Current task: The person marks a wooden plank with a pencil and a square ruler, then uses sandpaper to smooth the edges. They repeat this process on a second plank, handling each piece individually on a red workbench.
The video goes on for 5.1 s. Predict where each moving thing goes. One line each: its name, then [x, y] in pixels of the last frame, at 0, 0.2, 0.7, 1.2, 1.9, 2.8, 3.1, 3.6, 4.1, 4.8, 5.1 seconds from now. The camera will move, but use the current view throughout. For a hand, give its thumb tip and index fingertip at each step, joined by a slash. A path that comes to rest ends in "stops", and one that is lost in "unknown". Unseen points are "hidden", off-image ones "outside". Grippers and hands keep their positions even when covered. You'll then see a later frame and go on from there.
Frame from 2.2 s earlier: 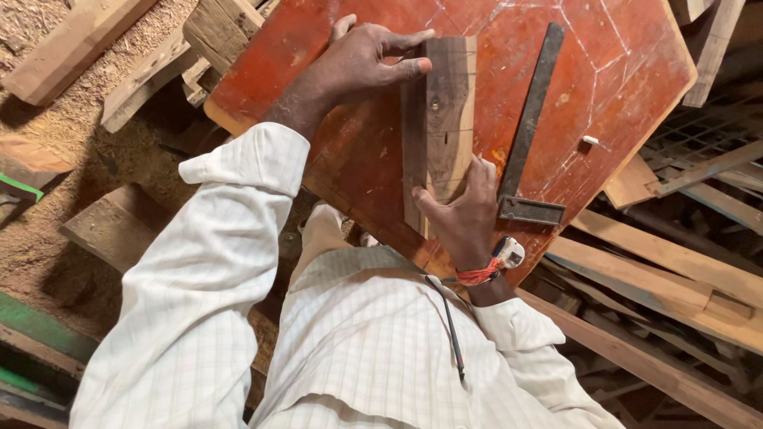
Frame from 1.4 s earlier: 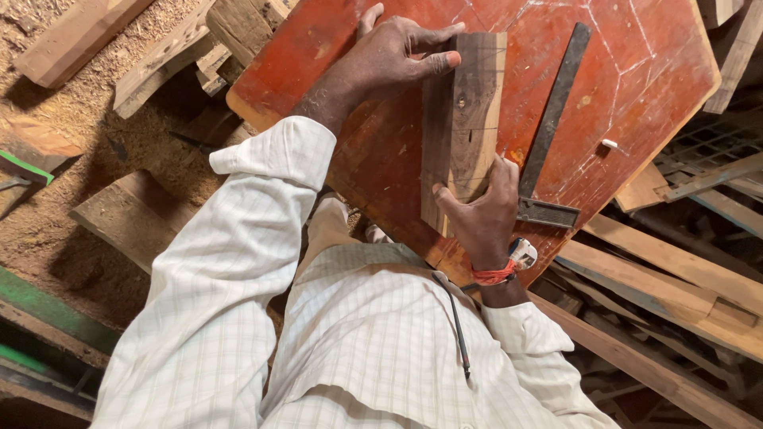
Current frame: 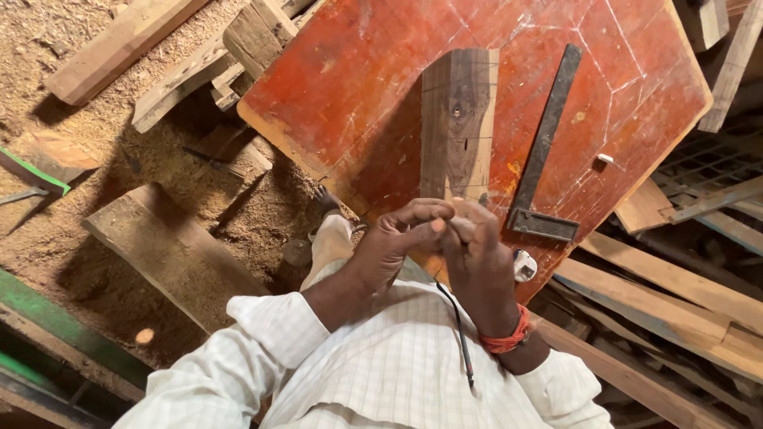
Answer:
two-tone wooden block: [459, 133] [459, 133] [460, 130] [462, 124] [459, 124] [453, 116] [453, 116] [456, 95] [453, 109] [467, 123] [493, 123]
blue pencil: [448, 197] [388, 179] [384, 89] [403, 74] [427, 56] [521, 171] [559, 217] [567, 191] [540, 195] hidden hidden
left hand: [436, 227]/[447, 219] [395, 170]/[408, 159] [385, 94]/[378, 76] [415, 70]/[412, 80] [420, 58]/[419, 61] [462, 220]/[456, 222] [496, 156]/[480, 162] [534, 75]/[547, 5] [545, 84]/[488, 15] [459, 209]/[455, 205] [482, 232]/[464, 189]
right hand: [439, 230]/[454, 218] [456, 209]/[460, 193] [464, 206]/[459, 154] [465, 200]/[460, 150] [469, 199]/[465, 146] [484, 240]/[485, 214] [557, 230]/[573, 200] [569, 200]/[563, 176] [528, 219]/[534, 180] [525, 211]/[516, 193] [494, 231]/[524, 193]

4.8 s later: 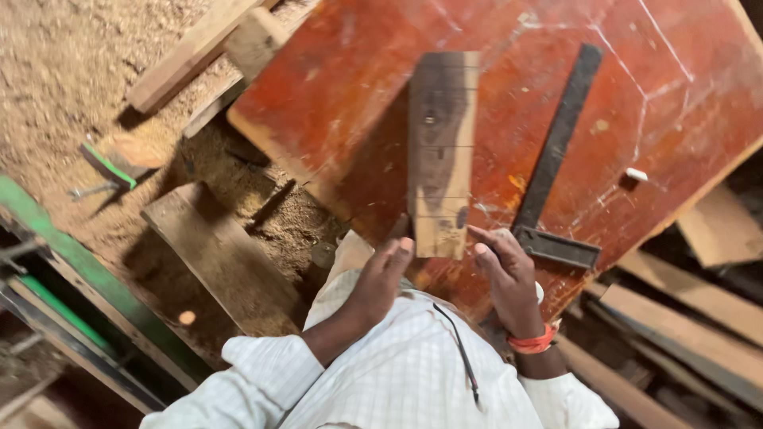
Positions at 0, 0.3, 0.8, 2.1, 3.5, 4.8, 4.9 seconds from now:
two-tone wooden block: [444, 153] [465, 153] [456, 131] [457, 139] [448, 139] [452, 133] [452, 132]
blue pencil: hidden hidden hidden hidden [556, 194] [516, 153] [527, 162]
left hand: [404, 244]/[415, 238] [426, 270]/[416, 223] [418, 290]/[423, 223] [392, 262]/[411, 229] [489, 212]/[503, 124] [493, 206]/[506, 119] [494, 205]/[506, 117]
right hand: [479, 251]/[472, 229] [432, 271]/[472, 231] [429, 235]/[469, 219] [413, 235]/[460, 224] [579, 201]/[569, 199] [521, 152]/[523, 147] [524, 123]/[517, 120]

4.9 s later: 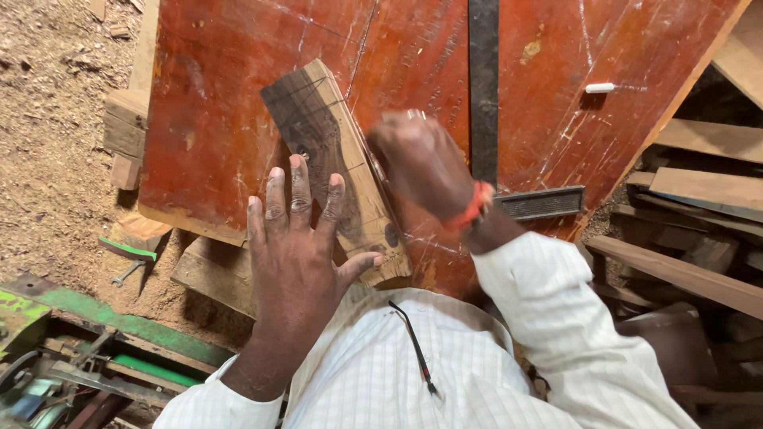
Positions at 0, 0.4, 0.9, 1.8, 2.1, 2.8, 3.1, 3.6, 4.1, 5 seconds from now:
two-tone wooden block: [336, 170] [337, 177] [349, 186] [235, 259] [232, 262] [253, 251] [263, 268] [274, 274] [382, 271] [427, 241]
blue pencil: [403, 187] [468, 210] [561, 243] [536, 154] [548, 183] [572, 247] [486, 110] [384, 292] [432, 276] [517, 248]
black metal try square: [483, 125] [483, 125] [483, 125] [490, 80] [464, 52] stops
white tape measure: [511, 265] [511, 265] [511, 265] [511, 265] [511, 265] [543, 240] [459, 109] [403, 42] stops
left hand: [380, 261]/[336, 173] [382, 269]/[337, 181] [403, 205]/[288, 153] [267, 264]/[183, 249] [197, 280]/[170, 262] [224, 256]/[240, 216] [253, 273]/[261, 235] [214, 265]/[173, 200] [309, 264]/[305, 220] [338, 203]/[362, 174]
right hand: [382, 142]/[373, 144] [389, 173]/[384, 165] [563, 250]/[554, 241] [526, 181]/[532, 146] [499, 214]/[519, 183] [523, 250]/[563, 227] [458, 141]/[462, 103] [353, 364]/[361, 285] [452, 305]/[451, 266] [501, 292]/[502, 250]

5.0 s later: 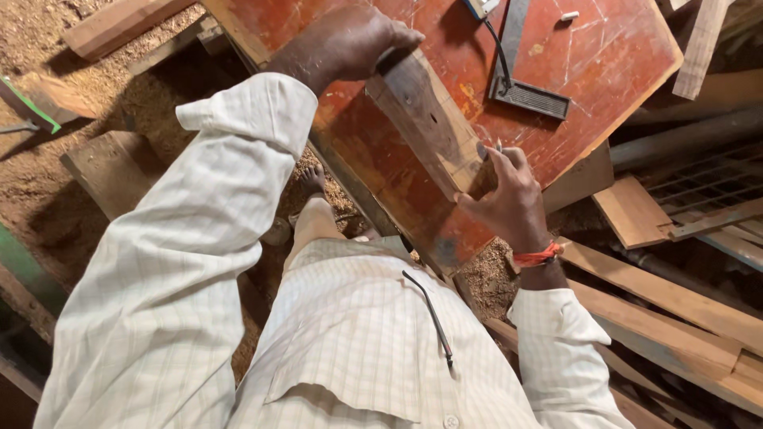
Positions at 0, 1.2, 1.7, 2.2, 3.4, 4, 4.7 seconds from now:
two-tone wooden block: [429, 123] [422, 118] [420, 120] [421, 120] [404, 140] [405, 144] [390, 132]
left hand: [377, 57]/[413, 41] [363, 59]/[399, 29] [352, 67]/[396, 33] [356, 67]/[397, 32] [452, 148]/[443, 122] [447, 125]/[463, 93] [442, 116]/[464, 91]
right hand: [462, 196]/[486, 146] [461, 190]/[487, 135] [461, 189]/[484, 135] [461, 189]/[485, 135] [379, 223]/[375, 210] [335, 168]/[337, 163] [369, 221]/[374, 225]

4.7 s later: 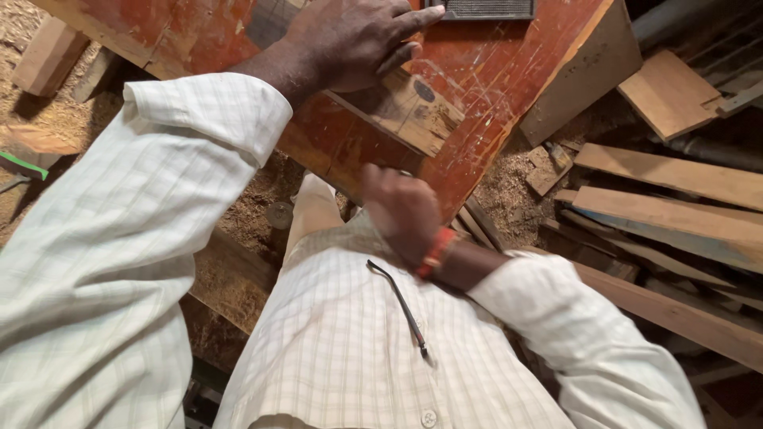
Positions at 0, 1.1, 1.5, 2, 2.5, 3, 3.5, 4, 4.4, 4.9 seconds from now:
two-tone wooden block: [370, 86] [414, 30] [340, 47] [328, 44] [324, 48] [340, 51] [356, 59] [374, 88] [405, 180] [451, 157]
blue pencil: hidden [560, 73] [468, 26] outside [419, 68] [518, 79] [613, 90] outside outside [516, 36]
black metal try square: [483, 7] [483, 7] [483, 7] [483, 7] [483, 7] [483, 7] [483, 7] [483, 7] outside outside
left hand: [424, 47]/[443, 3] outside [396, 102]/[307, 46] [395, 93]/[309, 36] [395, 93]/[305, 40] [400, 97]/[315, 42] [409, 91]/[326, 42] [415, 58]/[303, 108] [445, 166]/[377, 224] [483, 123]/[422, 201]
right hand: [382, 187]/[387, 191] [563, 91]/[560, 70] [469, 34]/[460, 20] outside [424, 58]/[423, 66] outside [622, 80]/[610, 87] [576, 27]/outside outside [542, 71]/[508, 55]

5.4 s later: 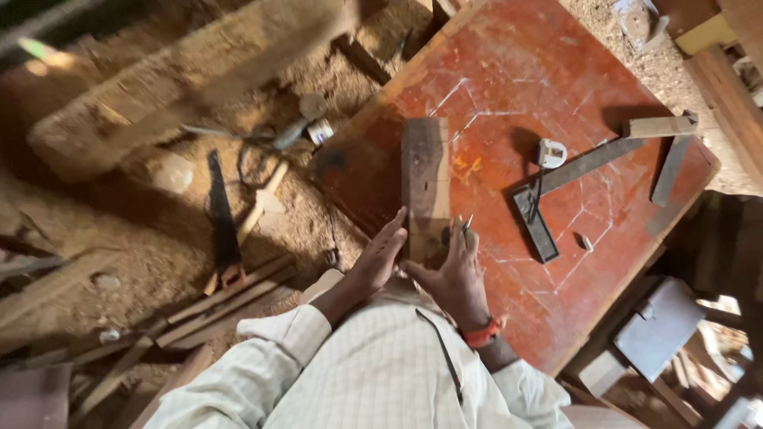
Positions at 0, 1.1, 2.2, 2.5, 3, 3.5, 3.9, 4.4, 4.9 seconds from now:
two-tone wooden block: [426, 191] [436, 160] [439, 154] [438, 152] [438, 148] [439, 154] [427, 170] [442, 180] [439, 181]
blue pencil: [466, 229] [476, 201] [479, 193] [479, 191] [479, 187] [496, 197] [479, 175] [462, 151] [463, 138]
left hand: [406, 227]/[405, 204] [407, 206]/[413, 170] [408, 205]/[415, 167] [405, 208]/[414, 169] [401, 200]/[414, 168] [404, 198]/[409, 161] [432, 220]/[418, 149] [446, 234]/[437, 165] [445, 236]/[438, 167]
right hand: [408, 265]/[462, 219] [426, 224]/[464, 197] [427, 218]/[467, 190] [426, 216]/[466, 187] [426, 213]/[465, 183] [458, 209]/[483, 192] [502, 234]/[500, 229] [461, 153]/[461, 148] [469, 149]/[464, 146]

